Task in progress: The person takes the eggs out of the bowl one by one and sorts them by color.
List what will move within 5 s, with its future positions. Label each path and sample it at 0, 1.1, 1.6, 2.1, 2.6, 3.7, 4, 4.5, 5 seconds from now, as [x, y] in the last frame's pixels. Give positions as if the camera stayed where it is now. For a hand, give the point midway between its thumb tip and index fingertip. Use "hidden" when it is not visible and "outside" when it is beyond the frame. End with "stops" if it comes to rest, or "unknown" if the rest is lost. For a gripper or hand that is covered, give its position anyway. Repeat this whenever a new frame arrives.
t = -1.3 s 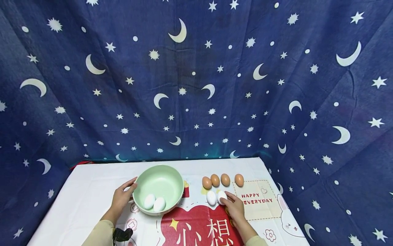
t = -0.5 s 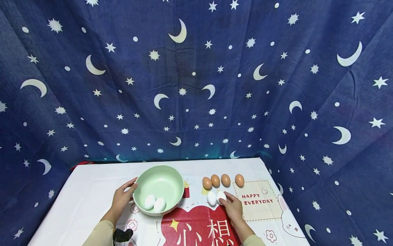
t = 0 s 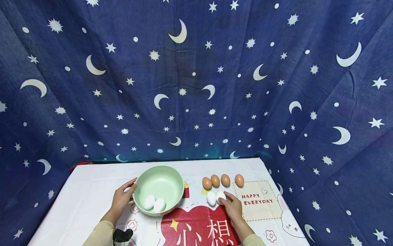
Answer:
right hand: [222, 197] [220, 189] [192, 188] [170, 190] [161, 200] [158, 206] [157, 206] [156, 205] [154, 201]

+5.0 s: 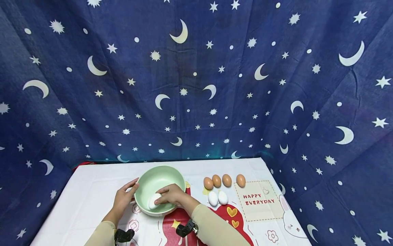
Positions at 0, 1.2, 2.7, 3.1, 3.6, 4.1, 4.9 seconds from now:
white egg: [155, 200] [169, 201] [219, 196] [232, 195] stops
right hand: [155, 201] [171, 198] [223, 193] [235, 193] stops

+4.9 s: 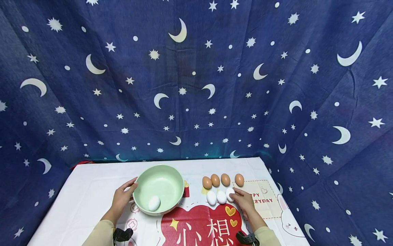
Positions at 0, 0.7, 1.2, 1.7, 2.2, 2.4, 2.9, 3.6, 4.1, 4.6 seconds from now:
right hand: [234, 192] [233, 192] [237, 189] [231, 181] [193, 178] [176, 183] [153, 192] [149, 201] stops

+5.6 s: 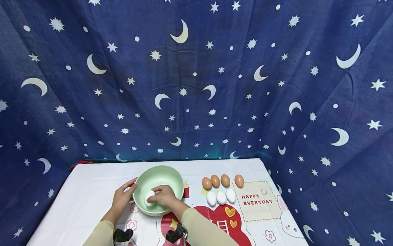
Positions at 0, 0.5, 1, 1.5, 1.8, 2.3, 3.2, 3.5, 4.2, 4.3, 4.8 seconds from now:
white egg: [150, 198] [153, 201] [159, 205] [169, 211] [180, 212] [210, 207] [244, 200] [244, 198] [240, 195] stops
right hand: [148, 199] [151, 201] [158, 204] [169, 209] [181, 209] [210, 205] [245, 199] [246, 197] [243, 194] stops

